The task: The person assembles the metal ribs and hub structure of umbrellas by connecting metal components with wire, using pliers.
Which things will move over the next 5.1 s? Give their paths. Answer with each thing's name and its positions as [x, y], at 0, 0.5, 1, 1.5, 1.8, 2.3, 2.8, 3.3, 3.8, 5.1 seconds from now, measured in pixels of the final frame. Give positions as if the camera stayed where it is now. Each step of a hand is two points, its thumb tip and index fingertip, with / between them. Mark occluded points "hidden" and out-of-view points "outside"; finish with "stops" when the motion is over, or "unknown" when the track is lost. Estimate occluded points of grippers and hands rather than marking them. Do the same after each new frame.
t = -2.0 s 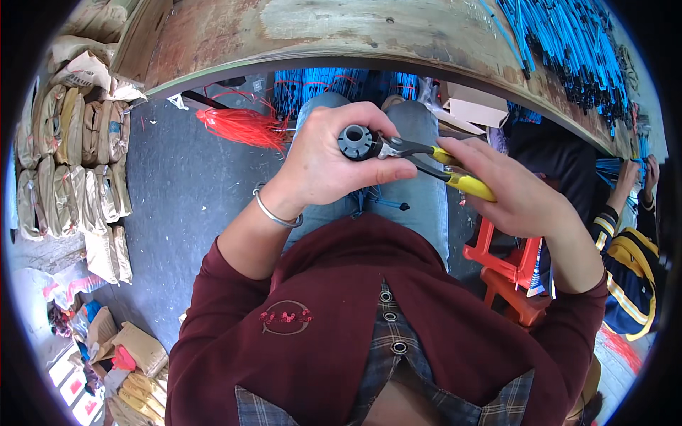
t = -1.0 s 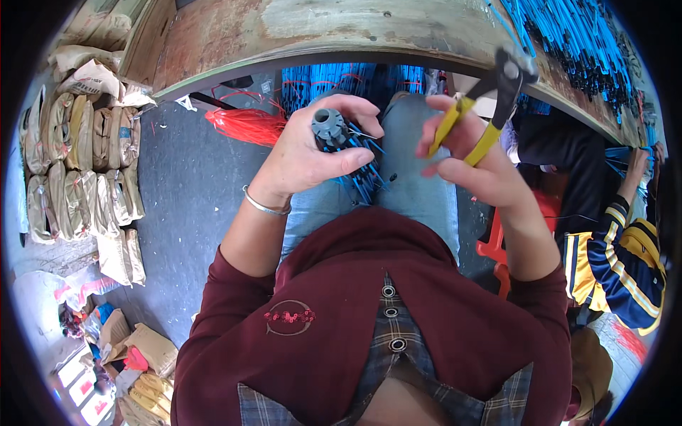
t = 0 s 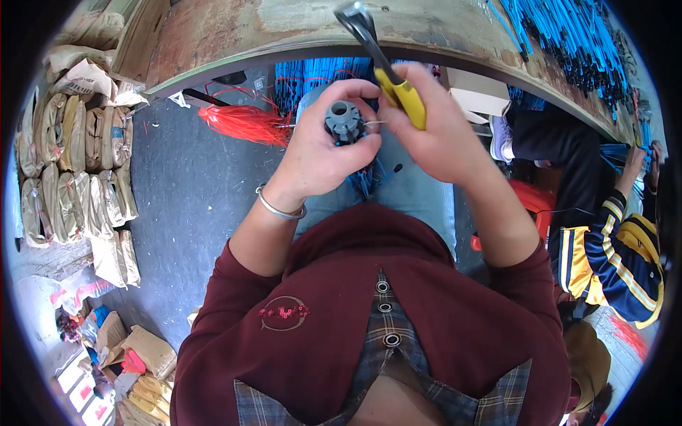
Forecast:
yellow-handled pliers: [384, 66] [426, 115] [422, 180] [429, 193] [436, 139] [431, 145] [419, 155] [442, 153] [514, 13] [487, 31]
blue umbrella rib assembly: [353, 147] [351, 141] [354, 158] [361, 162] [358, 153] [362, 145] [359, 151] [363, 146] [381, 155] [216, 135]
left hand: [379, 139]/[373, 102] [386, 143]/[373, 106] [386, 178]/[386, 129] [386, 205]/[397, 156] [390, 162]/[383, 121] [392, 164]/[386, 123] [396, 165]/[384, 132] [390, 148]/[387, 120] [360, 123]/[358, 83] [116, 82]/[141, 73]
right hand: [389, 111]/[385, 73] [452, 126]/[435, 98] [455, 225]/[419, 189] [476, 245]/[428, 212] [471, 170]/[465, 111] [465, 193]/[444, 129] [438, 184]/[426, 150] [467, 200]/[460, 182] [461, 22]/[483, 10] [471, 181]/[471, 170]

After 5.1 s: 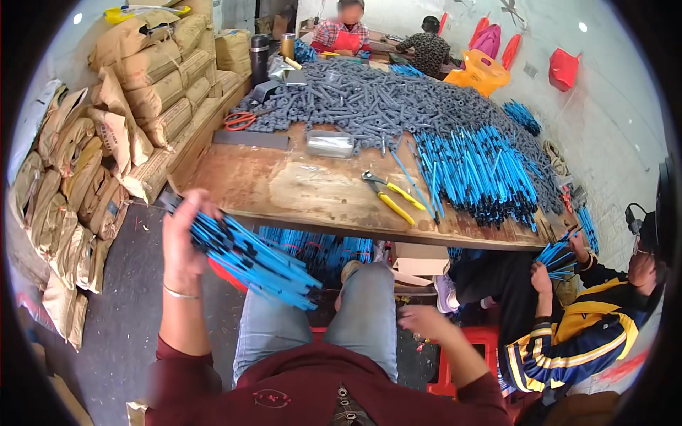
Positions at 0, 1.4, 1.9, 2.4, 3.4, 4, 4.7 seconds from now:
blue umbrella rib assembly: [243, 256] [324, 312] [327, 313] [334, 306] [322, 310] [328, 313] [334, 313]
left hand: [203, 197]/[212, 200] [306, 327]/[317, 299] [322, 333]/[320, 304] [325, 332]/[332, 296] [324, 303]/[333, 306] [314, 297]/[319, 292] [330, 299]/[331, 296]
right hand: [403, 321]/[404, 315] [321, 327]/[326, 303] [340, 328]/[339, 303] [343, 315]/[341, 298] [327, 307]/[332, 287] [341, 314]/[342, 293] [341, 299]/[351, 291]

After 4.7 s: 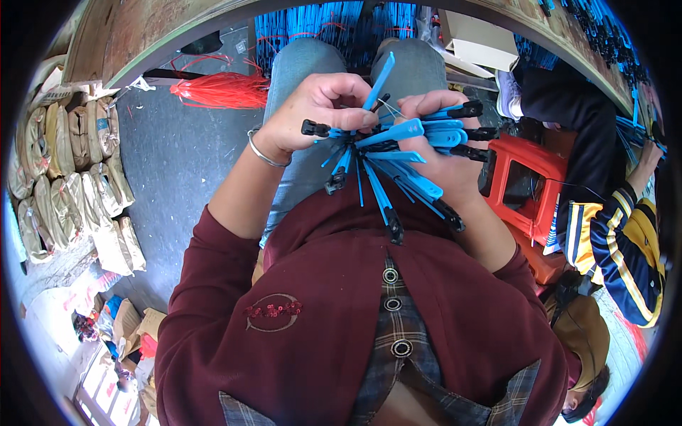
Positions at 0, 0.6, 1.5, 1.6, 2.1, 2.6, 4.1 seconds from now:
blue umbrella rib assembly: [384, 149] [385, 148] [393, 140] [394, 138] [406, 141] [395, 143] [413, 138]
left hand: [373, 120]/[373, 112] [374, 125]/[374, 113] [377, 120]/[373, 109] [378, 119]/[372, 108] [381, 118]/[373, 115] [373, 112]/[370, 106] [399, 119]/[397, 110]
right hand: [396, 126]/[414, 108] [401, 129]/[414, 112] [401, 115]/[415, 99] [401, 113]/[416, 99] [402, 109]/[416, 98] [400, 123]/[416, 107] [416, 110]/[431, 100]

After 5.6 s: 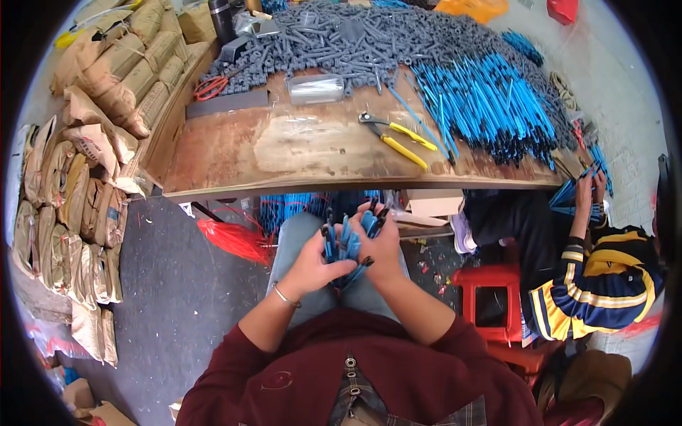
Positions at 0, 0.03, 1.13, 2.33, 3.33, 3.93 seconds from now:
blue umbrella rib assembly: [350, 245] [348, 244] [316, 275] [330, 292] [311, 271] [312, 259]
left hand: [354, 266]/[351, 238] [352, 266]/[349, 240] [313, 284]/[315, 268] [334, 302]/[337, 282] [303, 269]/[303, 255] [312, 252]/[308, 244]
right hand: [358, 225]/[367, 216] [352, 224]/[362, 214] [365, 306]/[377, 235] [338, 291]/[336, 281] [330, 290]/[325, 267] [327, 279]/[331, 263]

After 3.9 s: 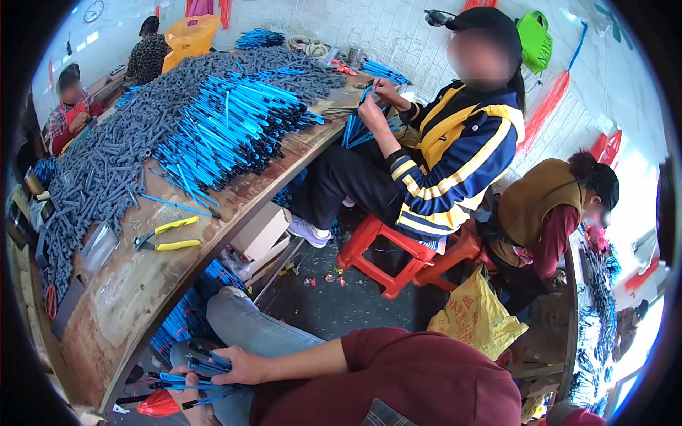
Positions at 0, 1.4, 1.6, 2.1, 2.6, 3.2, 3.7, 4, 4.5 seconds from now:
blue umbrella rib assembly: [197, 378] [222, 344] [220, 342] [222, 356] [225, 388] [228, 392] [219, 386] stops
gray plastic notched hub with stem: hidden hidden hidden [55, 253] [195, 371] [210, 381] [205, 378] [206, 381] [198, 379]
left hand: [192, 374]/[185, 370] [63, 261]/[55, 255] [65, 246]/[60, 238] [50, 267]/[45, 257] [204, 380]/[192, 366] [208, 388]/[188, 361] [204, 383]/[189, 363] [202, 385]/[198, 371] [190, 386]/[187, 365]
right hand: [219, 382]/[211, 368] [225, 352]/[226, 342] [223, 352]/[224, 342] [227, 362]/[220, 355] [238, 391]/[224, 379] [234, 390]/[220, 376] [233, 384]/[221, 370] [233, 385]/[212, 364] [229, 382]/[202, 356]

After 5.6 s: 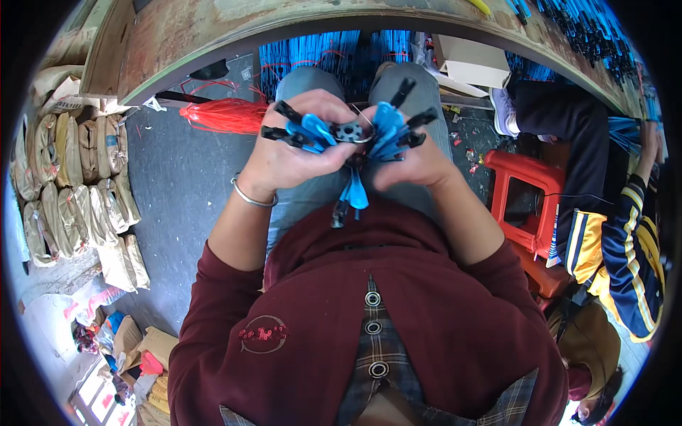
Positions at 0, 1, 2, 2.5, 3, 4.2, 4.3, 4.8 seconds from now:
blue umbrella rib assembly: [350, 149] [369, 148] [368, 151] [365, 157] [353, 158] [334, 130] [330, 133] [356, 133]
gray plastic notched hub with stem: [348, 132] [370, 127] [374, 136] [368, 140] [354, 147] [331, 133] [326, 137] [356, 137]
left hand: [350, 151]/[350, 124] [369, 150]/[367, 116] [366, 144]/[374, 103] [357, 148]/[370, 111] [347, 159]/[376, 80] [345, 154]/[318, 135] [344, 155]/[317, 137] [365, 153]/[341, 127]
right hand: [366, 164]/[363, 134] [385, 150]/[385, 126] [387, 153]/[382, 125] [380, 157]/[369, 128] [370, 170]/[332, 127] [369, 133]/[384, 80] [374, 141]/[380, 96] [370, 158]/[354, 128]

